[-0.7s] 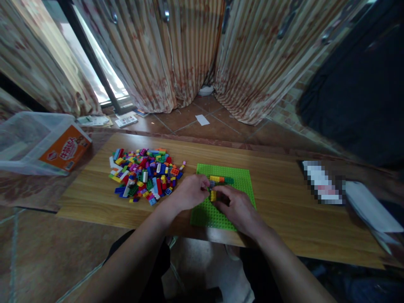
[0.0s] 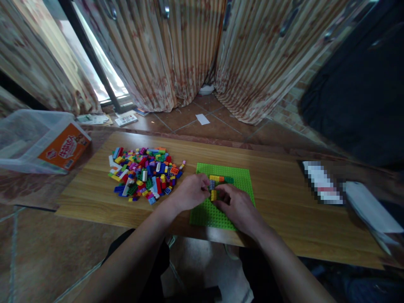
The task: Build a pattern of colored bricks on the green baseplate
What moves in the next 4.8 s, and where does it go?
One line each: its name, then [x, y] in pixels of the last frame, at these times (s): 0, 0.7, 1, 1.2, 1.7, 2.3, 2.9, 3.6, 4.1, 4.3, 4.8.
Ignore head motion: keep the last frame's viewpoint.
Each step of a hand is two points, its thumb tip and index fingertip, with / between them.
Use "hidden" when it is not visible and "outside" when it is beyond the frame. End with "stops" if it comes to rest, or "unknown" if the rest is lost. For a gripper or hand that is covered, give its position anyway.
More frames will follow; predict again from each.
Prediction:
left hand: [206, 193]/[211, 190] [210, 194]/[210, 190] [210, 195]/[208, 190] [210, 195]/[207, 190] [208, 195]/[206, 192] [214, 199]/[209, 189] [215, 203]/[208, 190] [216, 203]/[211, 193] [135, 192]/[153, 182] [142, 191]/[155, 183] [165, 177]/[165, 174]
right hand: [217, 201]/[214, 192] [215, 201]/[213, 191] [214, 201]/[213, 192] [214, 201]/[215, 195] [212, 202]/[216, 197] [220, 200]/[218, 195] [215, 192]/[215, 195] [209, 188]/[216, 197] [209, 188]/[214, 194] [209, 187]/[213, 194] [212, 182]/[213, 189]

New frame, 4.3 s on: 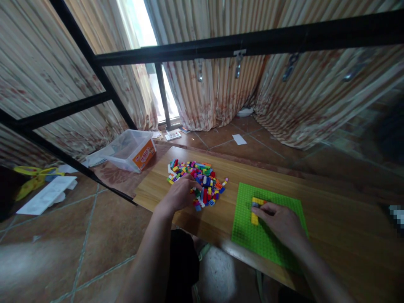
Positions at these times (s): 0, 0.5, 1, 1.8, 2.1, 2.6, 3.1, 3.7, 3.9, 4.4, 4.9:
dark green brick: hidden [214, 180] [262, 203] [263, 221] [264, 221] [264, 221] [262, 221] [261, 220] [260, 220] [266, 220] [269, 222]
left hand: [192, 196]/[203, 192] [218, 187]/[216, 185] [264, 210]/[262, 203] [256, 212]/[251, 211] [260, 216]/[249, 208] [259, 217]/[248, 207] [260, 217]/[248, 208] [259, 217]/[249, 209] [257, 216]/[247, 209] [259, 215]/[255, 201] [259, 216]/[256, 203]
right hand: [254, 207]/[256, 215] [258, 202]/[257, 210] [266, 210]/[259, 202] [267, 228]/[263, 219] [267, 228]/[263, 220] [269, 224]/[265, 221] [267, 223]/[264, 222] [266, 224]/[263, 221] [266, 224]/[263, 221] [268, 225]/[265, 221] [276, 229]/[270, 225]

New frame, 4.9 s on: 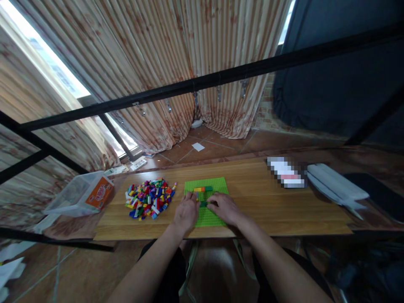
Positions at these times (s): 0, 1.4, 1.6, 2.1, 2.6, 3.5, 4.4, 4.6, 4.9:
dark green brick: [204, 204] hidden hidden hidden hidden hidden [199, 213] stops
left hand: [198, 202]/[197, 194] [219, 192]/[208, 179] [217, 192]/[208, 179] [218, 192]/[209, 180] [216, 197]/[209, 182] [216, 202]/[209, 180] [130, 193]/[131, 190] [132, 190]/[132, 190] [135, 190]/[132, 190]
right hand: [208, 206]/[206, 205] [222, 201]/[219, 202] [219, 199]/[217, 202] [221, 192]/[221, 198] [215, 193]/[214, 188] [212, 190]/[212, 193] [208, 197]/[210, 195] [207, 199]/[209, 197] [204, 198]/[207, 197]

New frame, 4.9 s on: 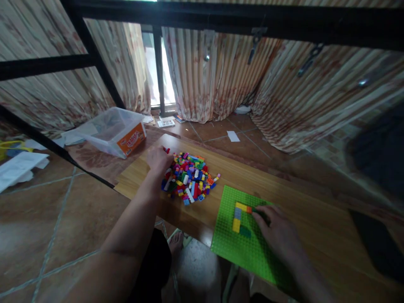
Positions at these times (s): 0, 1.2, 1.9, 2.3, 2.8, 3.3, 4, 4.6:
red brick: [167, 151] [260, 193] [250, 193] [232, 185] [206, 163] [206, 169] hidden hidden
small green brick: hidden [260, 197] [252, 196] [236, 189] [216, 190] [214, 188] hidden hidden
left hand: [169, 155]/[165, 152] [264, 204]/[258, 199] [254, 201]/[247, 198] [236, 192]/[233, 194] [212, 170]/[207, 165] [209, 175]/[210, 168] [199, 174]/[206, 169] [197, 176]/[202, 171]
right hand: [254, 213]/[254, 211] [259, 201]/[254, 198] [251, 197]/[247, 200] [233, 190]/[233, 193] [215, 192]/[214, 195] [215, 193]/[211, 184] [218, 198]/[221, 186] [226, 200]/[228, 188]

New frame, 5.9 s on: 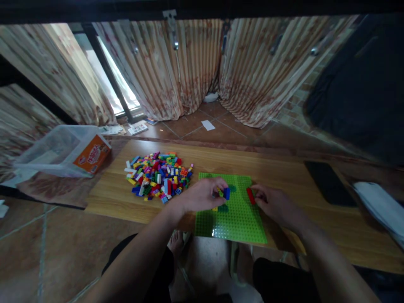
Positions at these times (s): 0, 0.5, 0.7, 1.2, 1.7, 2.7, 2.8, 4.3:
long red brick: [251, 196] [252, 192] [235, 181] [186, 193] hidden hidden hidden [188, 188]
blue brick: [227, 193] [211, 179] [202, 169] [191, 167] [206, 172] [236, 206] [235, 207] [235, 209]
left hand: [227, 202]/[229, 195] [211, 187]/[213, 179] [203, 177]/[205, 171] [193, 174]/[194, 168] [208, 181]/[210, 173] [217, 189]/[217, 182] [218, 190]/[218, 183] [232, 205]/[226, 184]
right hand: [258, 199]/[248, 192] [250, 195]/[250, 191] [234, 186]/[234, 178] [189, 187]/[189, 183] [209, 178]/[208, 168] [243, 210]/[233, 208] [242, 211]/[232, 210] [236, 212]/[232, 211]

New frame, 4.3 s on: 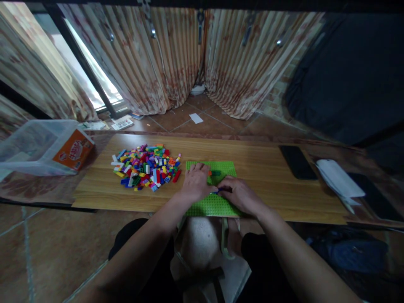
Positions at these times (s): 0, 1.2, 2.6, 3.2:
left hand: [216, 188]/[211, 170] [207, 193]/[210, 163] [230, 199]/[219, 168] [232, 195]/[227, 167]
right hand: [219, 193]/[216, 193] [217, 190]/[212, 172] [228, 192]/[220, 168] [205, 175]/[204, 160]

